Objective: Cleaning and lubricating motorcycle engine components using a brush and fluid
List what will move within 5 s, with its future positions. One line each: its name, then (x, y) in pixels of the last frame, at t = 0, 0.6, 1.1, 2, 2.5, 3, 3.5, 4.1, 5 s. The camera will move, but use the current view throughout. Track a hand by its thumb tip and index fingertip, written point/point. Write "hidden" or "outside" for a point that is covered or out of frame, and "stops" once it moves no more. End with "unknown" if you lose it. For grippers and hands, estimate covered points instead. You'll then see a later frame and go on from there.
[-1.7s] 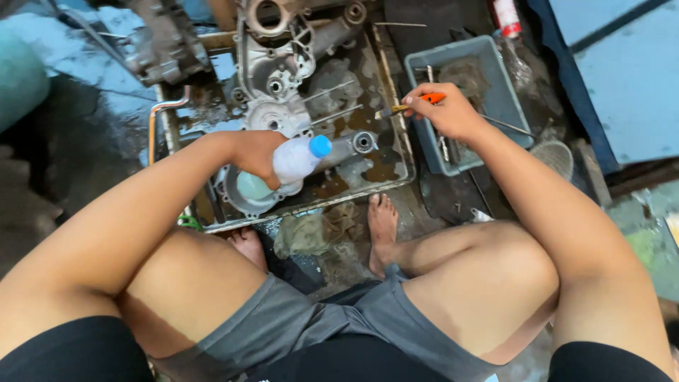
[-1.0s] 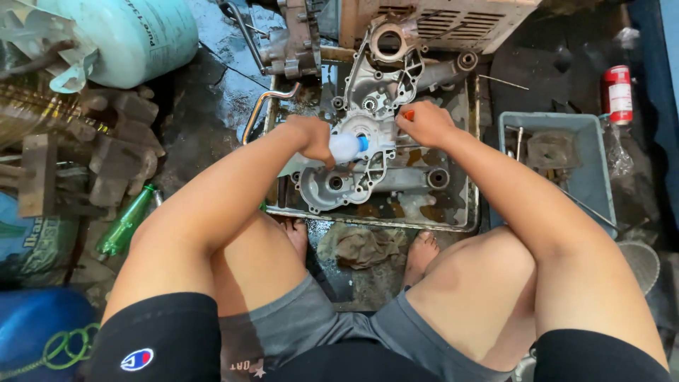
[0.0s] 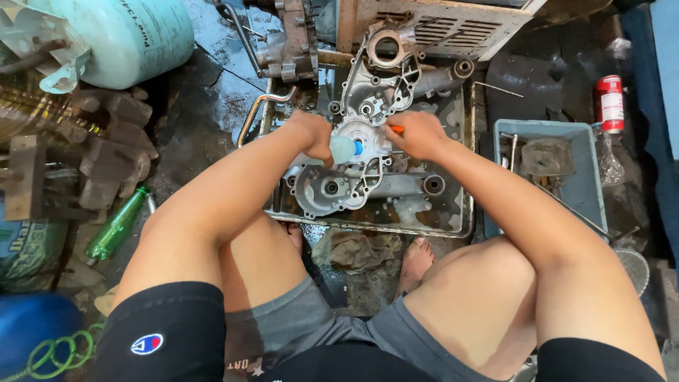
clear plastic bottle with blue cap: (318, 150) (307, 145) (264, 153) (281, 153) stops
small brush with orange handle: (393, 131) (376, 132) (352, 126) (351, 130) (350, 130) (348, 127) (346, 133) stops
left hand: (328, 163)/(311, 154) (317, 161)/(299, 151) (280, 170)/(266, 154) (285, 172)/(289, 151) (280, 177)/(284, 153) stops
right hand: (386, 129)/(389, 133) (368, 131)/(371, 138) (347, 128)/(358, 133) (343, 126)/(353, 133) (343, 129)/(351, 128) (345, 132)/(352, 131) stops

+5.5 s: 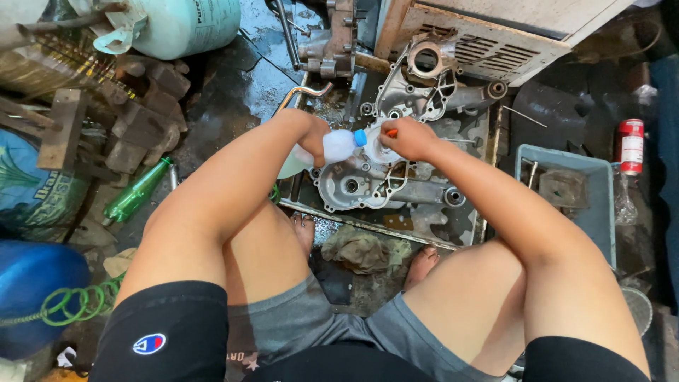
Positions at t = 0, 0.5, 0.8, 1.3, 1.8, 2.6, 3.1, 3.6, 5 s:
clear plastic bottle with blue cap: (319, 151) (320, 152) (317, 159) (293, 163) (309, 157) (305, 142) (309, 144) stops
small brush with orange handle: (388, 137) (396, 138) (404, 140) (406, 142) (388, 152) (349, 184) stops
left hand: (318, 173)/(321, 150) (318, 173)/(321, 150) (314, 180)/(315, 160) (293, 184)/(298, 170) (300, 176)/(306, 157) (298, 158)/(300, 142) (301, 158)/(304, 142) (300, 161)/(302, 145) (304, 164)/(305, 140)
right hand: (385, 142)/(387, 141) (390, 137)/(398, 140) (397, 142)/(399, 144) (401, 145)/(401, 146) (383, 155)/(384, 154) (349, 187)/(352, 190) (353, 184)/(362, 188) (354, 189)/(362, 191) (351, 184)/(359, 191)

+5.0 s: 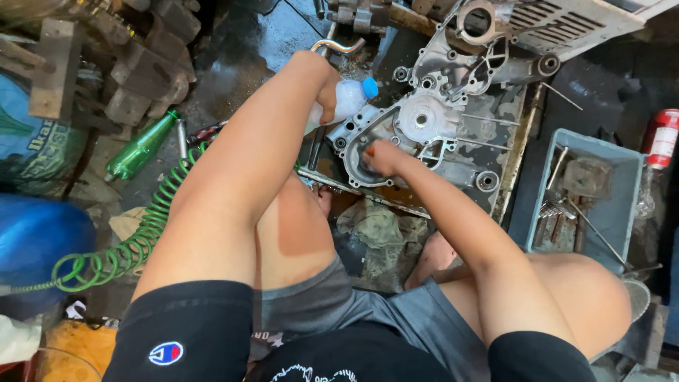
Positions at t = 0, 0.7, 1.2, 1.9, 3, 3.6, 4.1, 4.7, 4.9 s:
clear plastic bottle with blue cap: (331, 104) (325, 109) (326, 111) (327, 111) (325, 114) stops
small brush with orange handle: (368, 154) (376, 156) (381, 148) (381, 148) (385, 160) (373, 164) (375, 157) (389, 148) (379, 167)
left hand: (323, 132)/(322, 103) (321, 127)/(319, 107) (317, 128)/(315, 114) (316, 126)/(310, 113) (313, 131)/(313, 118) (310, 141)/(314, 114) stops
right hand: (365, 156)/(373, 163) (368, 151)/(365, 160) (371, 142)/(370, 157) (370, 148)/(369, 156) (379, 149)/(379, 137) (365, 153)/(367, 143) (368, 147)/(376, 144) (383, 144)/(383, 139) (371, 164)/(374, 164)

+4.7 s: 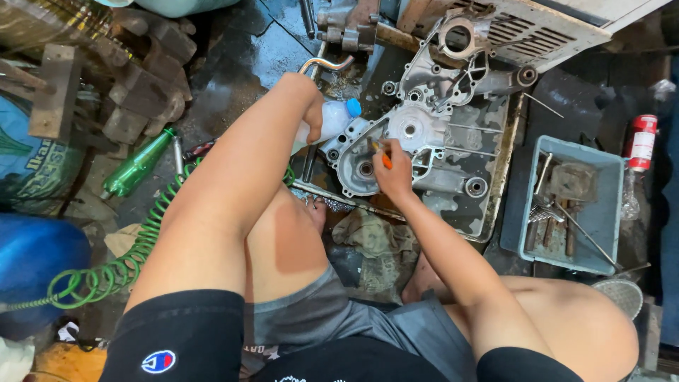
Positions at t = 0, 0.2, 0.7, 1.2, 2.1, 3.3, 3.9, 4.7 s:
clear plastic bottle with blue cap: (318, 124) (318, 125) (317, 124) (319, 121) (336, 139) (326, 129) stops
small brush with orange handle: (383, 157) (374, 176) (395, 152) (401, 148) (412, 125) (406, 127) (442, 118) (451, 121)
left hand: (305, 153)/(304, 122) (306, 154)/(305, 123) (307, 152)/(311, 124) (309, 147)/(304, 123) (324, 158)/(321, 142) (326, 141)/(317, 133) (326, 156)/(340, 145) (319, 149)/(322, 125)
right hand: (377, 153)/(376, 148) (366, 173)/(369, 172) (389, 131)/(387, 118) (390, 132)/(385, 150) (406, 125)/(404, 122) (399, 131)/(399, 135) (434, 123)/(436, 131) (445, 125)/(443, 130)

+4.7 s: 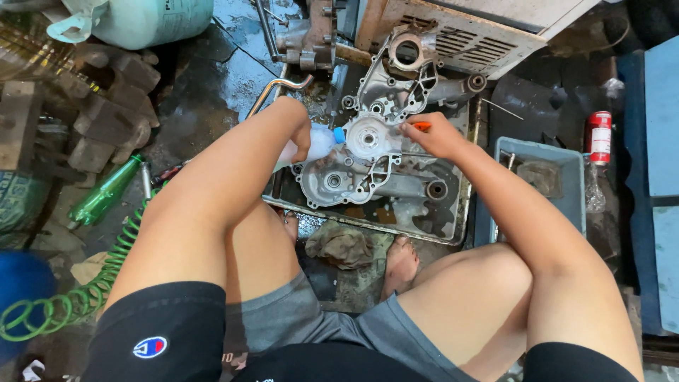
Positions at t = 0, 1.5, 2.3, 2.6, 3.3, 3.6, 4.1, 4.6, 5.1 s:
small brush with orange handle: (413, 126) (409, 132) (392, 129) (379, 126) (378, 129) (380, 135) stops
right hand: (408, 131)/(408, 136) (402, 130)/(403, 133) (384, 129)/(384, 130) (372, 128)/(366, 127) (372, 133)/(371, 138) (373, 134)/(373, 137) (377, 136)/(381, 138) stops

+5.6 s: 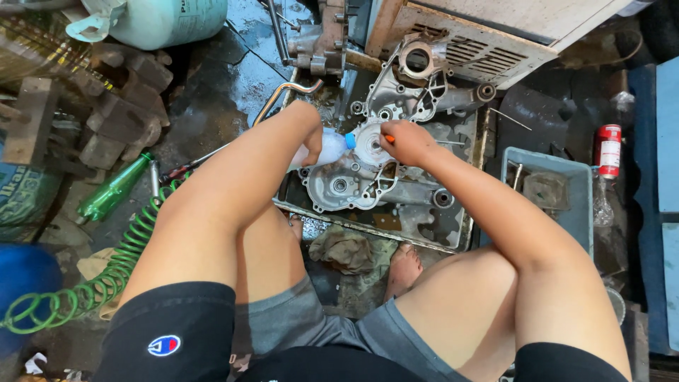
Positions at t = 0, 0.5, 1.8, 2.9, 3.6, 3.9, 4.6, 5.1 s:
small brush with orange handle: (386, 139) (385, 141) (393, 135) (417, 132) (421, 127) (417, 125) (419, 126) (410, 133)
right hand: (380, 140)/(383, 140) (381, 142)/(383, 142) (385, 141)/(387, 143) (411, 136)/(411, 134) (414, 132)/(415, 132) (410, 129)/(408, 128) (411, 129)/(412, 129) (404, 138)/(407, 143)

